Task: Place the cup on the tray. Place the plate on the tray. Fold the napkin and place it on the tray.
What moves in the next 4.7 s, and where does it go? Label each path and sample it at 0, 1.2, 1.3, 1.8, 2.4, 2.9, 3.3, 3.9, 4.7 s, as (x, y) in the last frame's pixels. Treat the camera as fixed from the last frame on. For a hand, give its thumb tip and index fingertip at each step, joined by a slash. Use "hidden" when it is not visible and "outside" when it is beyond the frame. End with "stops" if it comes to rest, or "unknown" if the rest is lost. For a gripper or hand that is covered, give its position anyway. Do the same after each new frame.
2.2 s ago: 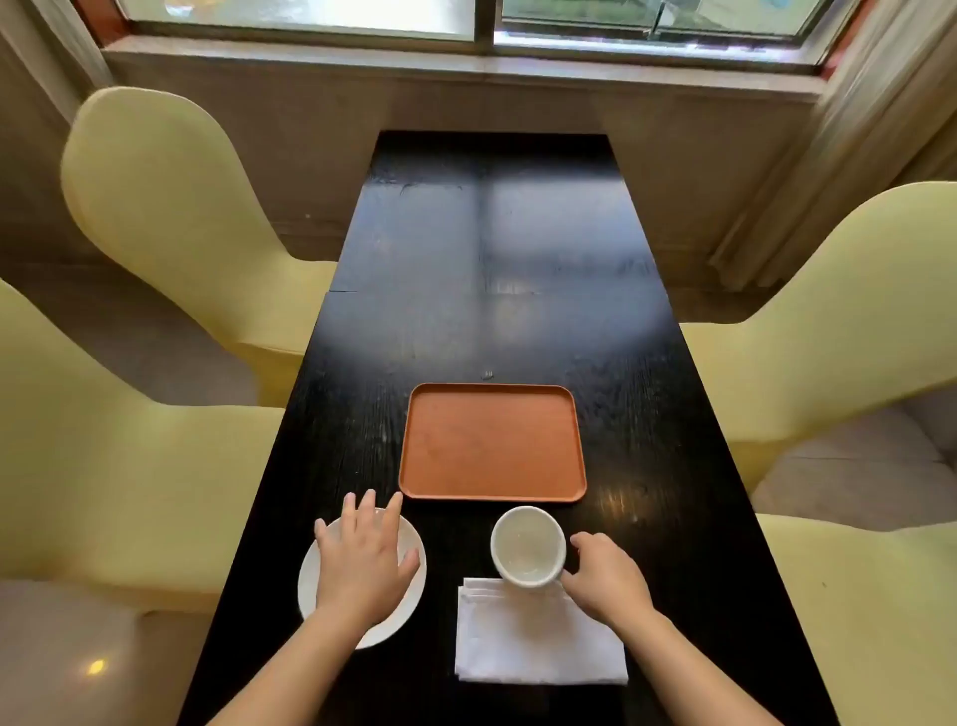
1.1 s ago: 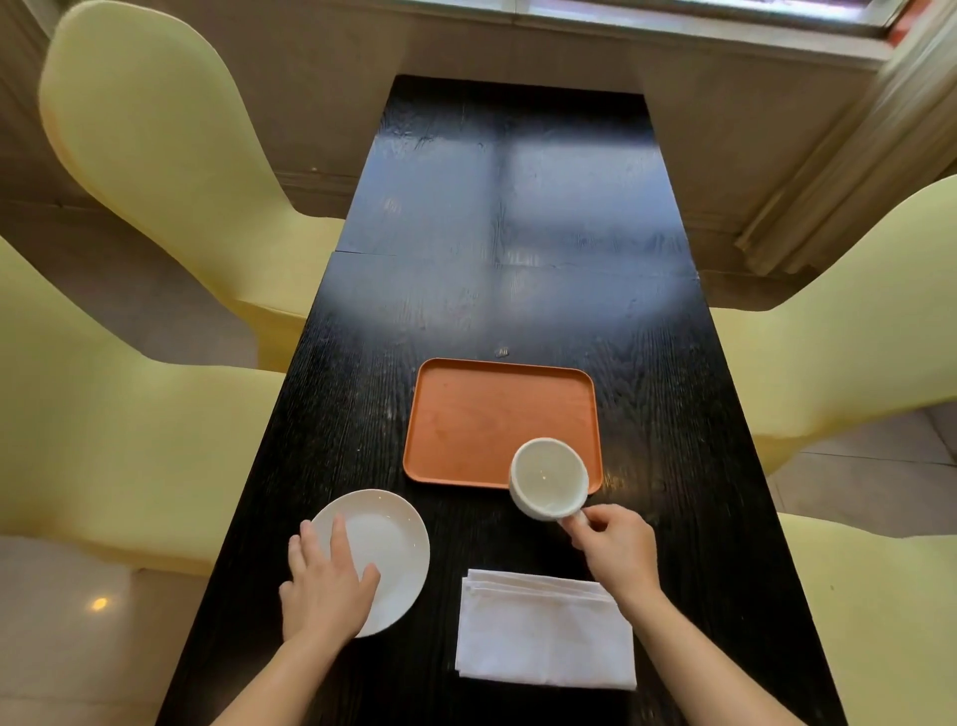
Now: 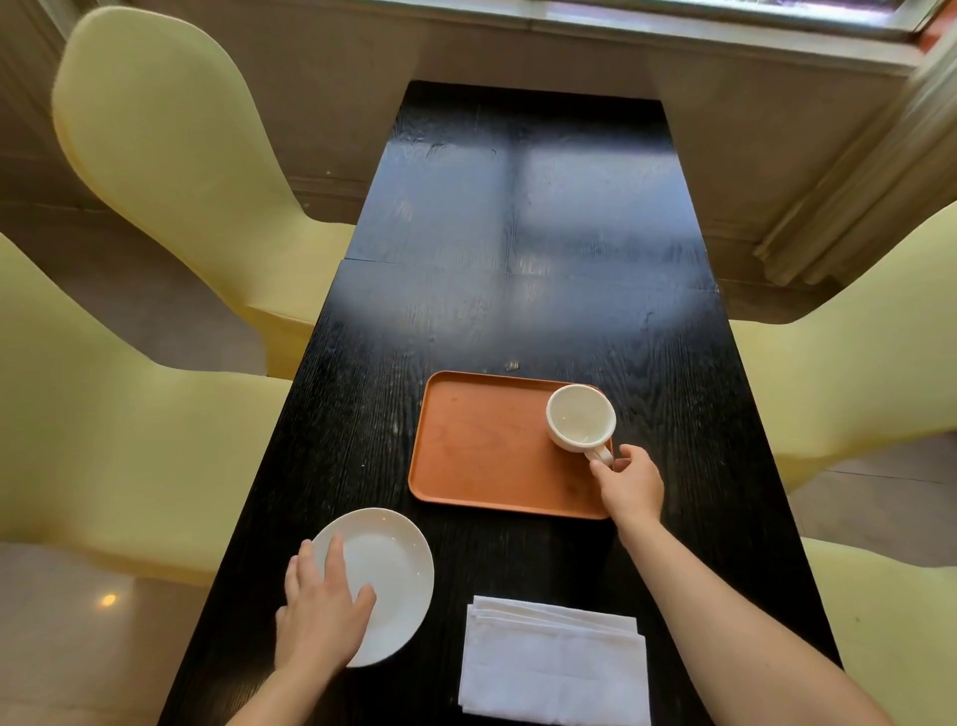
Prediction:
small white plate: (366, 587) (368, 586) (377, 576) (437, 436) (449, 416) stops
left hand: (366, 580)/(330, 532) (322, 591)/(292, 552) (321, 585)/(290, 550) (339, 586)/(309, 555) (343, 586)/(313, 553) (353, 599)/(327, 559) (457, 649)/(440, 617) (494, 659)/(475, 653) (496, 651)/(493, 618)
right hand: (595, 459)/(620, 450) (431, 566)/(427, 565) (442, 560)/(435, 559) (487, 463)/(487, 458) (483, 442)/(489, 449) (499, 490)/(502, 477) (588, 610)/(591, 589) (624, 661)/(630, 625) (550, 642)/(553, 609)

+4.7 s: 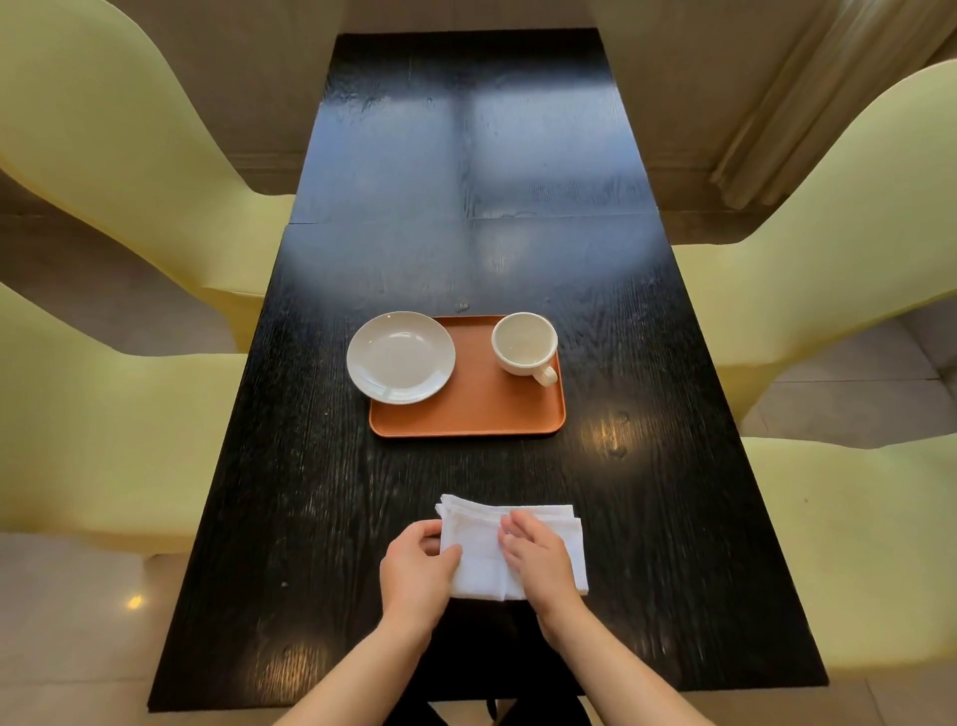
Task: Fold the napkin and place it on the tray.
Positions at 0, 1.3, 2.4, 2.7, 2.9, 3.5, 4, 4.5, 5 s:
white cloth napkin: (508, 549) (544, 549) (545, 544) (536, 540) (527, 530) (523, 488) (507, 441) (502, 412) (501, 414)
left hand: (454, 550)/(451, 524) (530, 580)/(528, 548) (524, 556)/(520, 519) (511, 540)/(524, 502) (506, 522)/(520, 493) (515, 504)/(489, 471) (487, 455)/(469, 424) (475, 412)/(467, 392) (438, 435)/(436, 409)
right hand: (507, 539)/(511, 514) (576, 523)/(585, 516) (568, 525)/(574, 515) (565, 514)/(562, 489) (558, 511)/(548, 499) (549, 490)/(545, 496) (528, 450)/(527, 454) (516, 424)/(520, 429) (546, 417)/(554, 411)

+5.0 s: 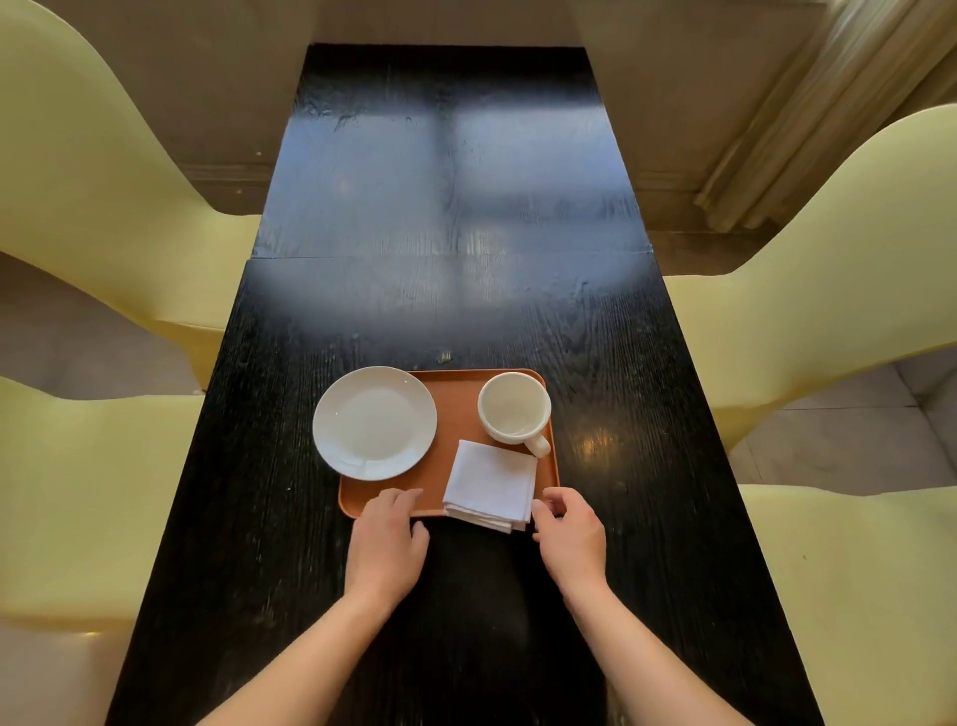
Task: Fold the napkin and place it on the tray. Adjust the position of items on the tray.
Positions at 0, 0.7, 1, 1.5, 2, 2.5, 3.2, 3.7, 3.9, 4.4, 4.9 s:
white ceramic cup: (514, 407) (514, 407) (513, 408) (518, 391) (522, 383) stops
small white plate: (374, 422) (374, 422) (374, 422) (374, 422) (374, 422) (374, 422) (374, 422) (375, 424) (393, 421) (400, 418) (401, 422)
left hand: (417, 520)/(415, 487) (325, 508)/(300, 475) (324, 508)/(298, 477) (324, 508)/(298, 477) (325, 509)/(298, 477) (324, 509)/(297, 477) (325, 510)/(299, 478) stops
right hand: (539, 497)/(547, 485) (532, 438)/(557, 426) (529, 432)/(537, 462) (530, 417)/(531, 434) (530, 410)/(529, 429) (529, 408)/(528, 428) (461, 425)/(467, 425) (427, 404)/(434, 401) (449, 399)/(452, 396) (460, 396)/(460, 388) (461, 398)/(461, 389)

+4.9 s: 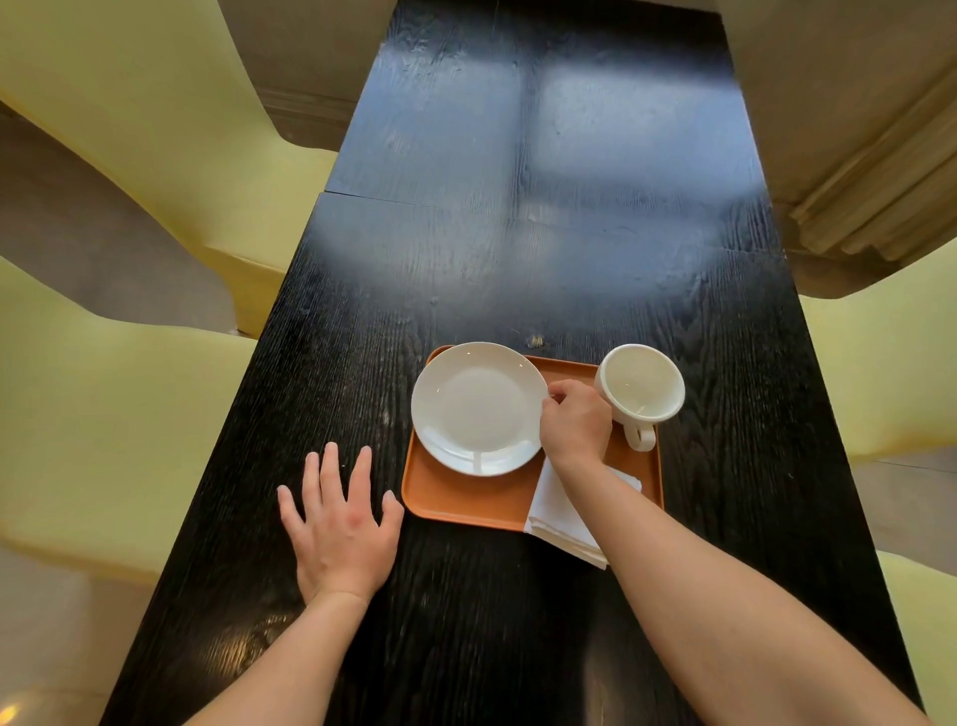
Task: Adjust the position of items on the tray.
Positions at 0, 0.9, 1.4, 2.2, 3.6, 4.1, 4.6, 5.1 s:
white cloth napkin: (570, 515) (570, 515) (570, 515) (589, 485) (598, 487) stops
right hand: (555, 393)/(554, 382) (557, 399)/(556, 397) (589, 512)/(594, 487) (584, 529)/(580, 512) (655, 441)/(655, 437) (539, 529)/(549, 502) (560, 544)/(568, 505) (575, 545)/(584, 505)

